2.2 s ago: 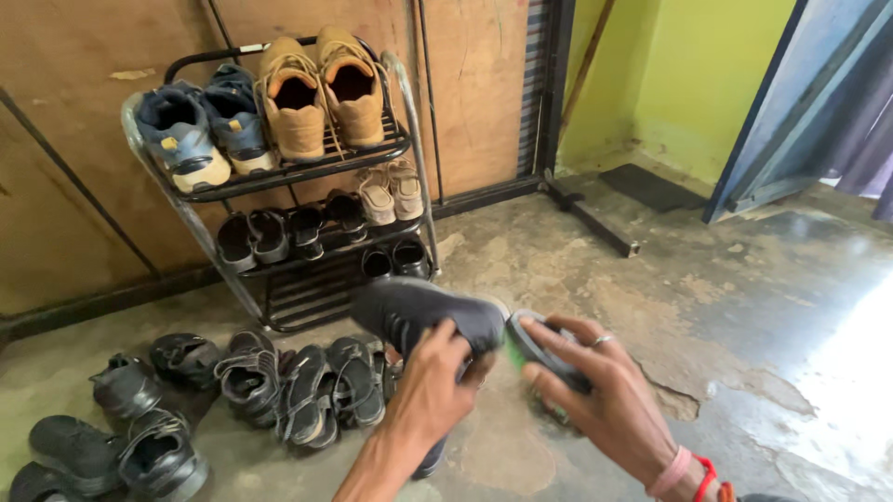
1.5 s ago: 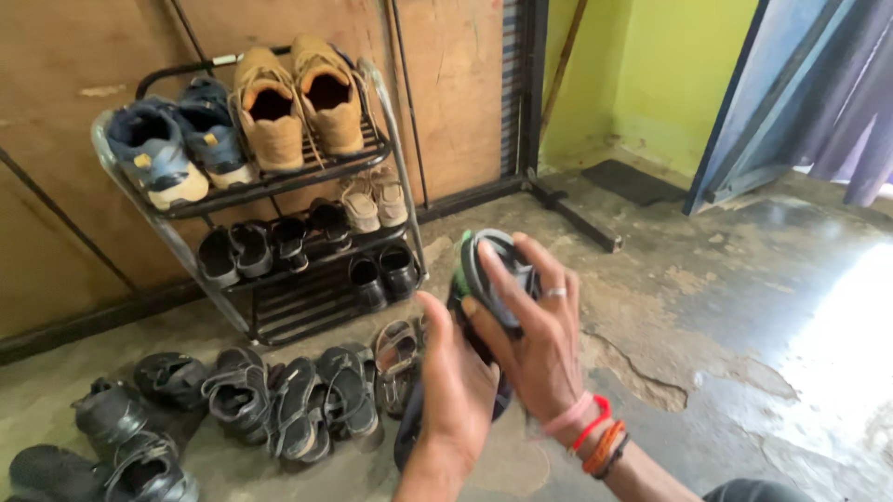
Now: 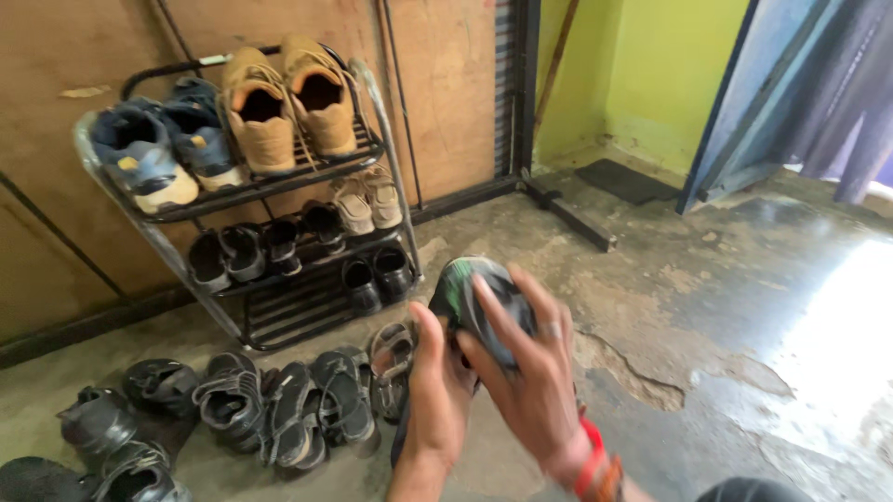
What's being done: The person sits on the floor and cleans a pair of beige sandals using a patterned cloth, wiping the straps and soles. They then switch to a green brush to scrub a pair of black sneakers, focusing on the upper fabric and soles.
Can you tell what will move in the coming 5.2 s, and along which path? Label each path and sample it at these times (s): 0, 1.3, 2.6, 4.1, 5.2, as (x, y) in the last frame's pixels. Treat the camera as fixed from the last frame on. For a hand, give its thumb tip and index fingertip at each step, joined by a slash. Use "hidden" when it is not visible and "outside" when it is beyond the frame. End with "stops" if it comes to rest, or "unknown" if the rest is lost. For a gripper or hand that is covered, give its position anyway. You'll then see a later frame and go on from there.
black knit sneaker: (458, 300) (434, 302) (467, 284) (457, 272) (371, 342)
green scrub brush: (488, 310) (519, 354) (539, 294) (501, 205) (412, 274)
left hand: (416, 317)/(479, 298) (343, 292)/(423, 261) (516, 411)/(458, 397) (391, 310)/(462, 266) (459, 376)/(435, 333)
right hand: (471, 351)/(487, 295) (501, 377)/(524, 322) (501, 315)/(520, 250) (468, 257)/(503, 156) (396, 310)/(396, 244)

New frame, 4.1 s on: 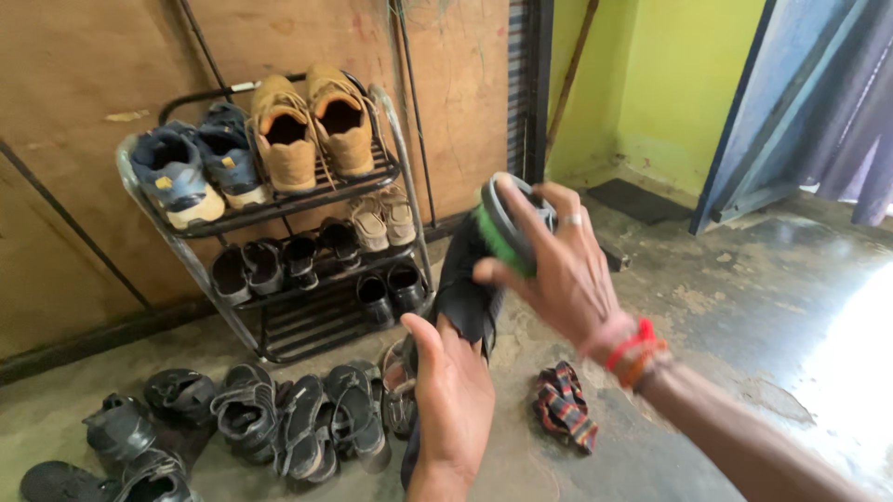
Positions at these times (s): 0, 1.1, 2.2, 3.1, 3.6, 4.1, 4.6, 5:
black knit sneaker: (467, 286) (383, 352) (399, 369) (396, 377) (407, 330) (401, 299) (408, 277) (409, 283)
green scrub brush: (509, 223) (425, 287) (517, 415) (541, 434) stops
left hand: (405, 320)/(472, 280) (468, 387)/(446, 345) (378, 373)/(394, 363) (340, 366)/(398, 362) (371, 338)/(399, 333) (399, 328)/(392, 319) (413, 302)/(405, 287) (423, 349)/(420, 330)
right hand: (478, 271)/(511, 178) (409, 321)/(410, 259) (529, 389)/(512, 409) (421, 420)/(431, 405) (435, 373)/(434, 360) (423, 325)/(423, 320) (428, 282)/(432, 273) (436, 331)/(437, 317)

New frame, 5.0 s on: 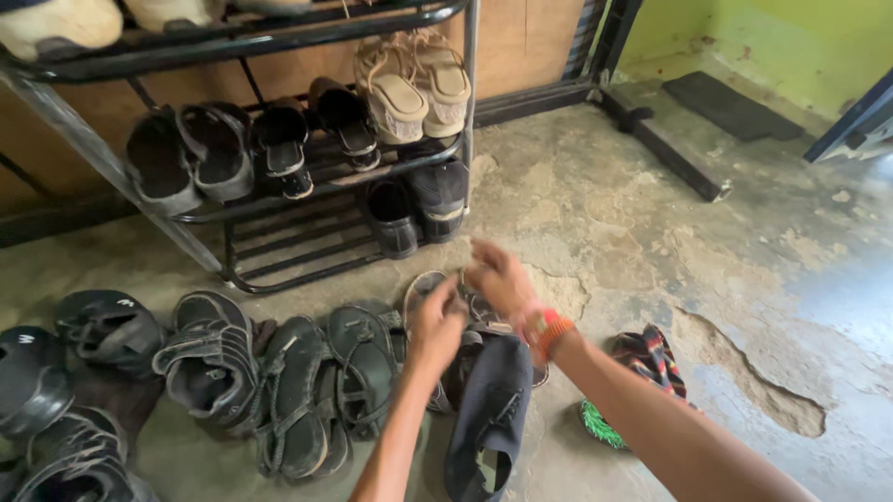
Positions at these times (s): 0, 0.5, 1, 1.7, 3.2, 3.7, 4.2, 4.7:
black knit sneaker: (490, 416) (508, 424) outside outside outside outside hidden outside
green scrub brush: (604, 424) (612, 432) (626, 469) (642, 490) (747, 425) outside outside (892, 444)
left hand: (461, 302)/(456, 273) (500, 455)/(461, 414) (536, 501)/(530, 469) outside outside/(694, 428) outside/(738, 434) outside/(820, 478) outside/(734, 458)
right hand: (474, 272)/(473, 252) (630, 477)/(605, 398) outside/(652, 446) outside/(657, 482) outside outside outside outside

